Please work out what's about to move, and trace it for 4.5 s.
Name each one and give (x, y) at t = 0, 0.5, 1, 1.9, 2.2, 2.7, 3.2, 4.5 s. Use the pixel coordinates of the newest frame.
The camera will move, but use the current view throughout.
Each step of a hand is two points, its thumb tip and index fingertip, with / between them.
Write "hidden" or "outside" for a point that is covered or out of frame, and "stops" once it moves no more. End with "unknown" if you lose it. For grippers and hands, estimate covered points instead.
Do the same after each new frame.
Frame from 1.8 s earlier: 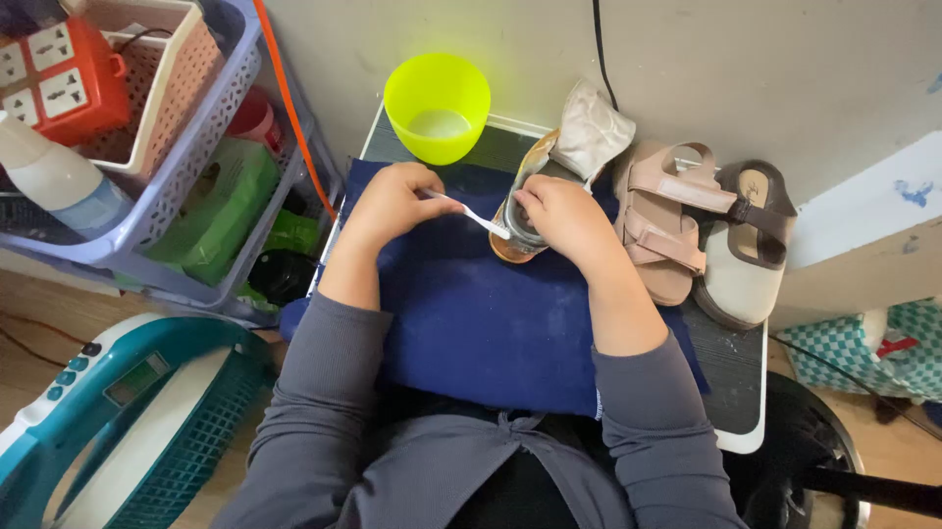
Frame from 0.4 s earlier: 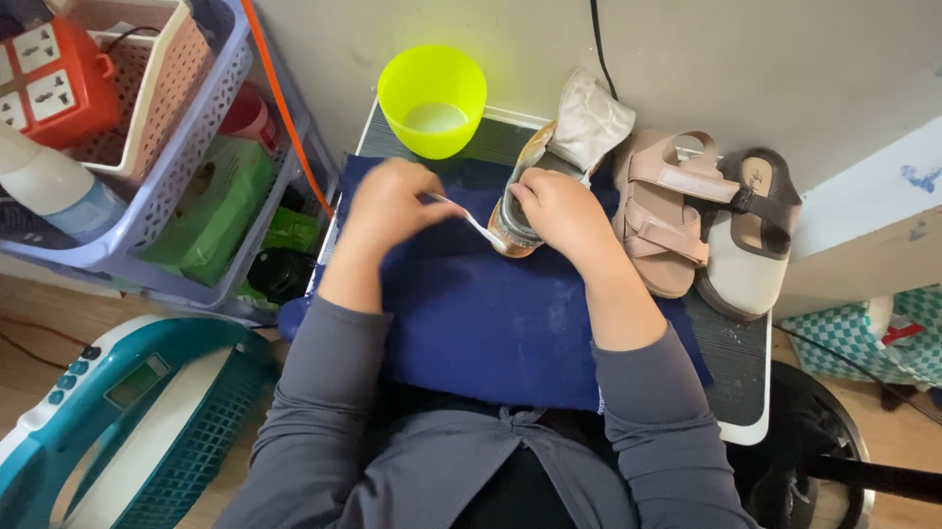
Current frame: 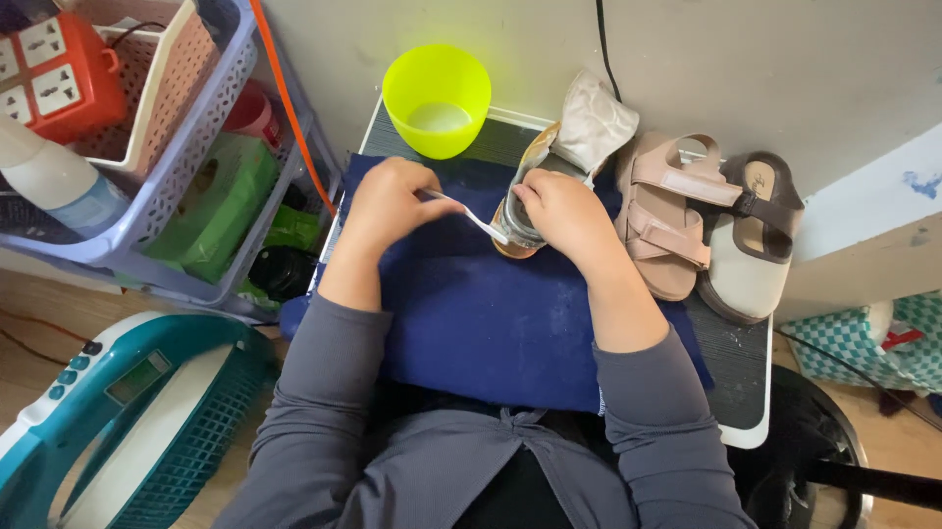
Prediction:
white toothbrush: (467, 212) (483, 227) (481, 232) (491, 231) (484, 216) (506, 240) (504, 240) (396, 108)
multicolored sneaker: (553, 173) (551, 171) (552, 172) (548, 183) (548, 183) (549, 186) (551, 183) (530, 234)
left hand: (460, 210)/(435, 198) (480, 225)/(458, 210) (479, 228)/(459, 214) (491, 228)/(476, 212) (484, 215)/(466, 202) (506, 242)/(489, 226) (503, 240)/(479, 225) (384, 114)/(374, 108)
right hand: (518, 186)/(526, 197) (517, 186)/(526, 199) (517, 186)/(526, 200) (531, 209)/(529, 218) (529, 208)/(526, 217) (532, 212)/(530, 221) (527, 208)/(530, 220) (503, 211)/(504, 194)

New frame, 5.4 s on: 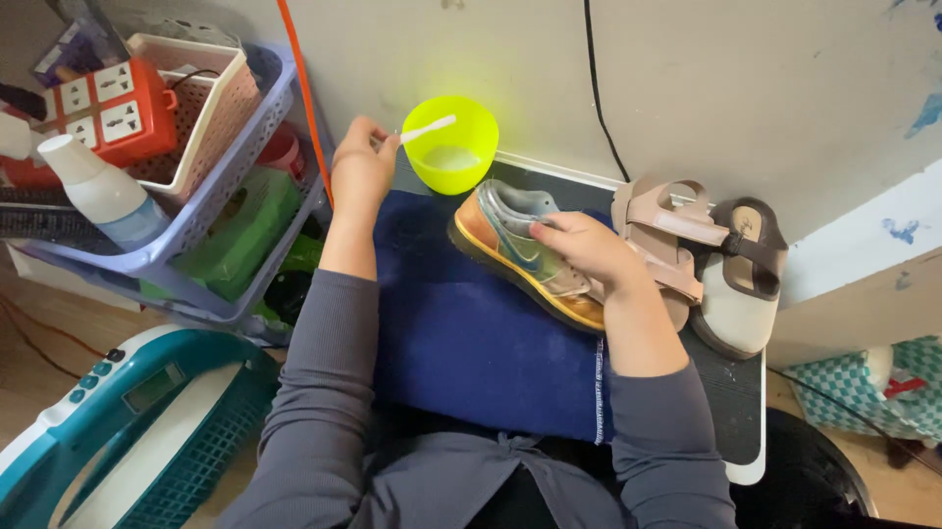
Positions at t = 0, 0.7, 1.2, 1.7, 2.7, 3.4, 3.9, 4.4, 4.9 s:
white toothbrush: (411, 135) (437, 214) (451, 224) (434, 206) (433, 201) (453, 225) (433, 209) (438, 224) (432, 217)
left hand: (398, 143)/(384, 143) (430, 211)/(412, 204) (452, 222)/(432, 207) (432, 203)/(408, 190) (436, 201)/(419, 192) (455, 223)/(441, 216) (433, 206)/(421, 205) (444, 224)/(429, 213) (431, 216)/(411, 204)
right hand: (536, 235)/(530, 245) (524, 245)/(518, 249) (529, 239)/(526, 246) (529, 232)/(531, 243) (531, 250)/(534, 253) (548, 265)/(538, 259) (551, 258)/(540, 249) (555, 261)/(541, 251) (547, 248)/(541, 250)

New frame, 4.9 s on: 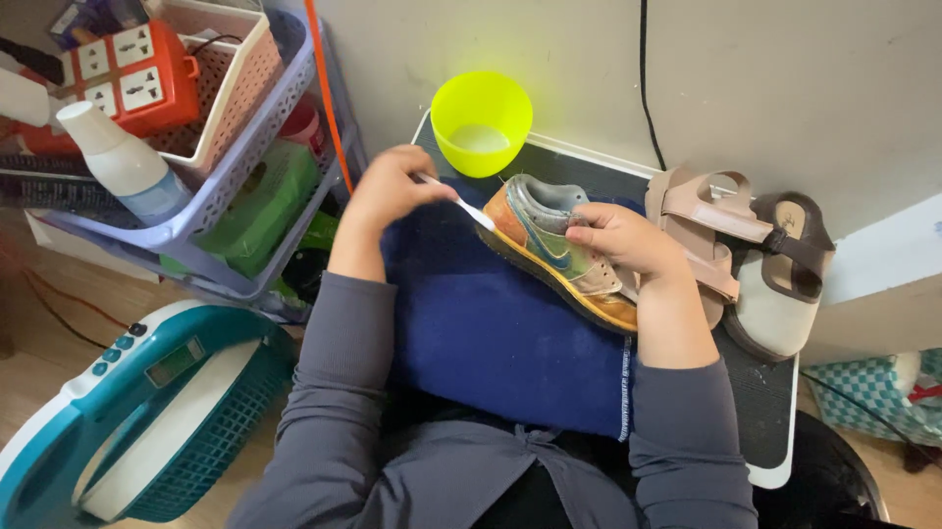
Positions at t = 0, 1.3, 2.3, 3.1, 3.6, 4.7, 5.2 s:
white toothbrush: (456, 200) (515, 230) (466, 188) (485, 207) (464, 180) (461, 197) (472, 205)
left hand: (456, 198)/(435, 184) (512, 226)/(485, 205) (467, 185)/(440, 174) (485, 203)/(465, 189) (463, 177)/(440, 170) (461, 194)/(448, 191) (473, 204)/(450, 193)
right hand: (575, 236)/(569, 238) (560, 222)/(568, 234) (560, 258)/(583, 249) (559, 253)/(580, 255) (559, 250)/(577, 256) (567, 268)/(572, 271) (562, 252)/(572, 259)

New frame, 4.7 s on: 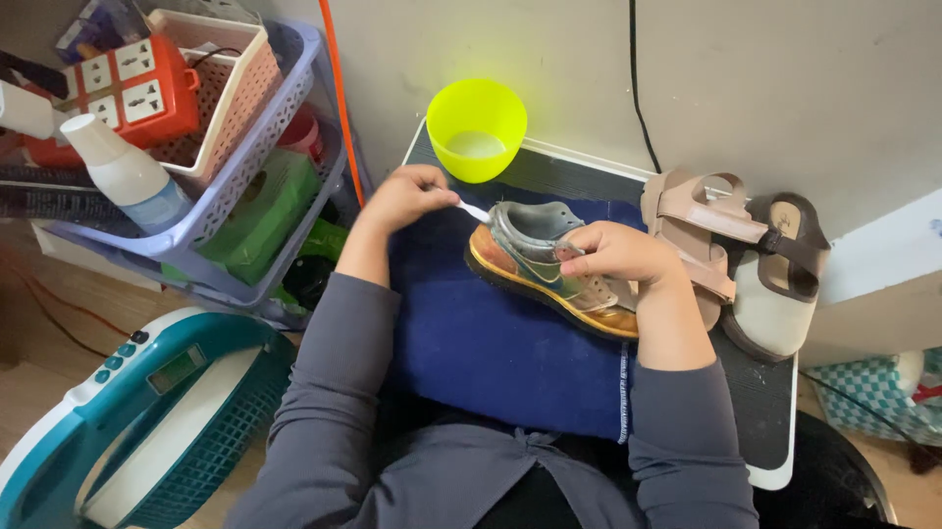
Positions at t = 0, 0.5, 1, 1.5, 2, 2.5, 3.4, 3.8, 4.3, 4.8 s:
white toothbrush: (459, 203) (470, 210) (468, 198) (496, 216) (482, 201) (478, 199) (464, 179) (412, 78) outside (467, 141)
left hand: (459, 200)/(447, 197) (470, 210)/(448, 199) (469, 193)/(443, 184) (495, 214)/(468, 199) (483, 200)/(457, 187) (477, 198)/(445, 187) (463, 175)/(440, 177) (400, 110)/(411, 130) (405, 5)/outside (447, 110)/(449, 114)
right hand: (564, 272)/(569, 275) (559, 256)/(569, 263) (561, 240)/(573, 251) (563, 229)/(565, 248) (563, 226)/(568, 245) (562, 226)/(570, 246) (552, 238)/(549, 255) (457, 311)/(459, 276) (393, 494)/(424, 468) (514, 300)/(530, 292)

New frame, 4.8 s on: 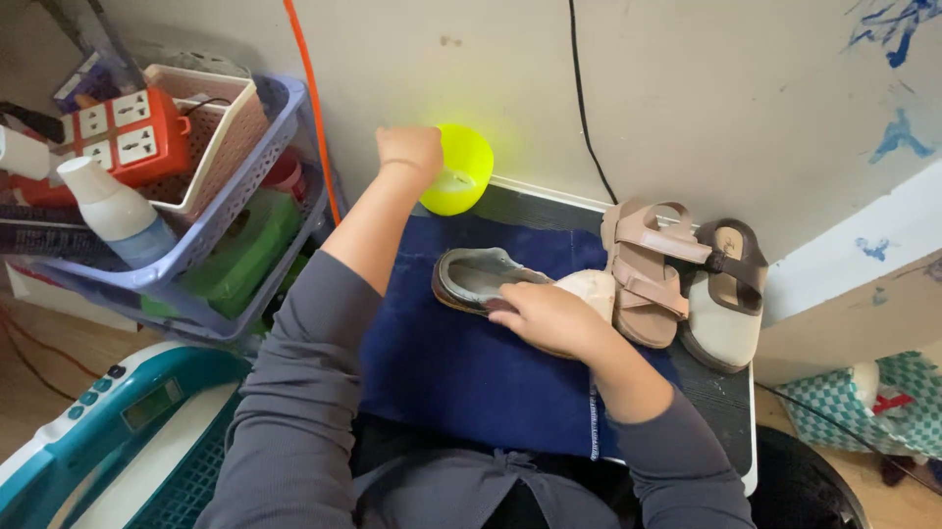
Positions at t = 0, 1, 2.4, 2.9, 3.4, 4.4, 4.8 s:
white toothbrush: (446, 176) (415, 169) (475, 245) (464, 232) (484, 260) (476, 251) (478, 245)
multicolored sneaker: (524, 291) (541, 269) (534, 287) stops
left hand: (426, 148)/(429, 152) (403, 177)/(388, 178) (478, 239)/(449, 220) (465, 229)/(436, 211) (488, 254)/(461, 233) (477, 248)/(450, 225) (479, 244)/(451, 225)
right hand: (493, 318)/(508, 311) (550, 231)/(544, 239) (538, 254)/(528, 255) (542, 250)/(532, 256) (544, 249)/(530, 256) (526, 261)/(520, 266) (550, 249)/(530, 260)

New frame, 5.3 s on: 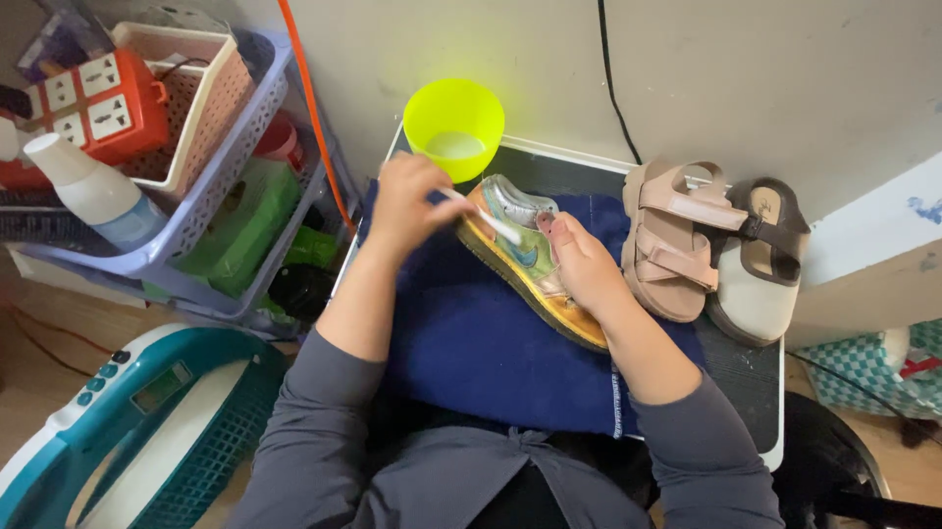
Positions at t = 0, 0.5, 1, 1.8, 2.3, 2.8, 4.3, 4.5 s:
white toothbrush: (478, 212) (451, 188) (461, 203) (463, 199) (511, 232) (503, 215) (456, 133) (442, 83)
multicolored sneaker: (537, 264) (534, 265) (533, 265) (536, 263) (542, 272) (548, 260) (550, 251) (552, 250)
left hand: (479, 207)/(449, 189) (452, 185)/(425, 177) (463, 196)/(439, 181) (460, 195)/(430, 176) (512, 234)/(473, 211) (497, 215)/(460, 200) (439, 109)/(434, 107) (424, 88)/(415, 91)
right hand: (559, 223)/(543, 238) (557, 220)/(541, 240) (558, 225)/(542, 238) (566, 223)/(544, 235) (562, 223)/(533, 226) (616, 218)/(561, 230) (577, 219)/(570, 219) (573, 211)/(592, 233)

